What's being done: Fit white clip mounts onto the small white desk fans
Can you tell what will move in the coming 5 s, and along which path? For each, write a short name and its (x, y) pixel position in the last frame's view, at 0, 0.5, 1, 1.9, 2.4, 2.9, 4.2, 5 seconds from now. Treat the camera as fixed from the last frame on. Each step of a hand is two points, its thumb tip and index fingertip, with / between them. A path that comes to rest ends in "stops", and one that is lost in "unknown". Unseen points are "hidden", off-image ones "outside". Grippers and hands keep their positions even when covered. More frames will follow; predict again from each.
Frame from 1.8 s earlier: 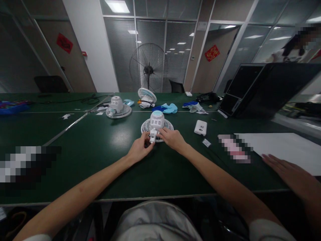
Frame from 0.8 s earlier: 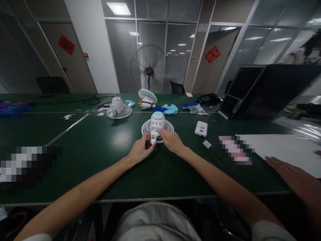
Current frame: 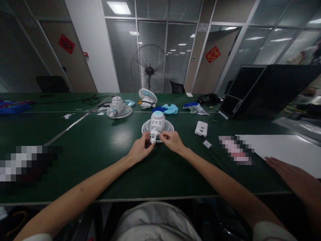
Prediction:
small white desk fan with teal cap: (158, 124) (158, 124) (158, 124) (125, 126) (84, 118) stops
small white desk fan with dark hole: (119, 108) (119, 108) (119, 108) (119, 108) (119, 108) (122, 107) hidden (145, 124)
white plastic clip mount: (153, 136) (154, 136) (154, 136) (108, 124) (73, 120) (92, 117) stops
left hand: (154, 144)/(153, 135) (154, 144)/(153, 136) (154, 144)/(153, 136) (110, 126)/(109, 126) (83, 125)/(77, 123) (117, 113)/(114, 108) unknown
right hand: (160, 136)/(163, 142) (160, 133)/(160, 132) (160, 136)/(160, 136) (160, 135)/(158, 142) (159, 136)/(157, 143) (159, 137)/(157, 143) (158, 137)/(157, 144) (168, 130)/(164, 130)

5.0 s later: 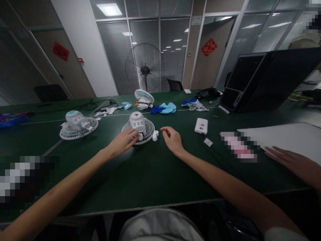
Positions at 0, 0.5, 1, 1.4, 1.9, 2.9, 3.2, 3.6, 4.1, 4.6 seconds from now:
small white desk fan with dark hole: (138, 128) (155, 136) stops
white plastic clip mount: (155, 135) (172, 151) (172, 151) (172, 151) (172, 151) (142, 152) (145, 152) (143, 149) stops
small teal screw knob: hidden hidden hidden (126, 121) (156, 144) (161, 137) (160, 143) (157, 146) stops
left hand: (138, 138)/(139, 139) (143, 133)/(146, 129) unknown
right hand: (165, 132)/(161, 131) (170, 132)/(166, 131) (170, 132)/(166, 130) (166, 137)/(165, 128) (161, 146)/(155, 138) (160, 139)/(160, 139) (156, 147)/(158, 143) (154, 150)/(153, 146) stops

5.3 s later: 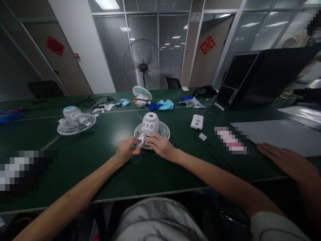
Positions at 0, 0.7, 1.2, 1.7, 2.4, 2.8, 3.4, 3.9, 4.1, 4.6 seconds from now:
white plastic clip mount: (141, 141) (147, 135) (145, 136) stops
left hand: (140, 145)/(138, 145) (145, 138)/(146, 133) (145, 139)/(144, 135) (146, 139)/(144, 134) (146, 140)/(143, 136) stops
right hand: (148, 143)/(144, 138) (153, 134)/(149, 130) (151, 138)/(146, 131) (150, 134)/(151, 138) (150, 134)/(151, 135) (152, 138)/(149, 134) (149, 135)/(151, 139) (150, 136)/(151, 138) (151, 139)/(150, 133) (151, 139)/(149, 133)

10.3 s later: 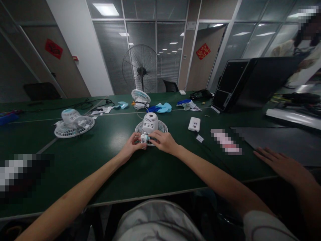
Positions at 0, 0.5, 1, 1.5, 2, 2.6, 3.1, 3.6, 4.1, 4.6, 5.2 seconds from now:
small white desk fan with dark hole: (151, 127) (151, 128) (151, 127) (151, 125) (151, 122) (151, 124) (150, 124) (150, 123) (143, 124) (113, 111) (113, 111)
white plastic clip mount: (143, 139) (143, 138) (144, 136) (144, 134) (145, 132) (145, 134) (145, 134) (144, 134) (128, 128) (108, 114) (109, 115)
small teal screw knob: (147, 138) (147, 138) (147, 135) (147, 133) (149, 131) (149, 133) (148, 133) (148, 133) (130, 126) (121, 120) (112, 114)
left hand: (146, 145)/(141, 139) (146, 144)/(141, 138) (147, 142)/(142, 137) (148, 139)/(143, 134) (148, 138)/(144, 134) (148, 139)/(144, 134) (148, 139)/(143, 135) (148, 139)/(143, 133) (134, 129)/(134, 125) (112, 117)/(110, 114) (87, 124)/(81, 120)
right hand: (151, 141)/(149, 136) (151, 140)/(149, 136) (151, 136)/(150, 135) (151, 133)/(151, 134) (153, 134)/(152, 133) (152, 134)/(152, 135) (152, 133)/(152, 135) (151, 132)/(152, 138) (152, 134)/(152, 140) (151, 135)/(151, 140) (150, 137)/(151, 142)

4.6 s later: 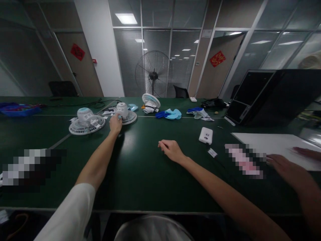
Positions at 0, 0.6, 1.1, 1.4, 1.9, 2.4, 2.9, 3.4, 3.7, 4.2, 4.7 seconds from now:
small white desk fan with teal cap: (86, 121) (87, 122) (86, 121) (93, 124) (103, 129) (146, 137) (154, 135) stops
white plastic clip mount: (94, 122) (94, 122) (98, 130) (107, 131) (122, 133) (166, 141) (173, 148) (162, 163) (162, 163) (162, 167) (152, 149)
small teal screw knob: (131, 125) (123, 118) stops
small white screw knob: hidden hidden hidden (110, 126) hidden hidden hidden (124, 127) (154, 143) (167, 142) (164, 146)
left hand: (122, 119)/(120, 116) (98, 124)/(93, 120) (101, 121)/(97, 121) unknown
right hand: (160, 144)/(159, 149) (159, 145)/(159, 150) (158, 145)/(159, 151) (158, 146)/(159, 151) (159, 145)/(158, 149) (164, 146)/(163, 133) (168, 149)/(168, 139) (165, 150)/(163, 149) (161, 152)/(158, 143) (167, 143)/(165, 138) (165, 147)/(161, 142)

